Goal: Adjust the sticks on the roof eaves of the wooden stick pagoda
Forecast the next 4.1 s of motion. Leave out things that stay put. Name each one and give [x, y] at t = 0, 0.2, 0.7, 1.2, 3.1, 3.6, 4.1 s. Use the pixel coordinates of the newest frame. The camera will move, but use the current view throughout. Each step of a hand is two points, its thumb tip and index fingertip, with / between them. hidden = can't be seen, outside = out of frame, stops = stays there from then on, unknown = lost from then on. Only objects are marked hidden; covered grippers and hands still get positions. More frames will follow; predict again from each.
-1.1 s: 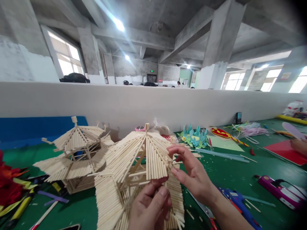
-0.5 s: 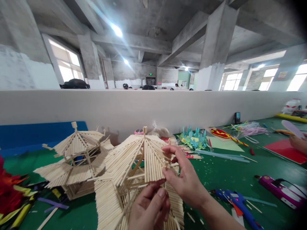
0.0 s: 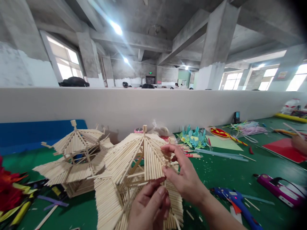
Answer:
right hand: [167, 169]/[163, 150] [167, 176]/[164, 152] [167, 178]/[165, 152] outside unknown

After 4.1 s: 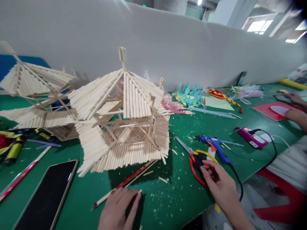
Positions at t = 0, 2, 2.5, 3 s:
short wooden stick piece: [140, 192] hidden hidden [165, 167]

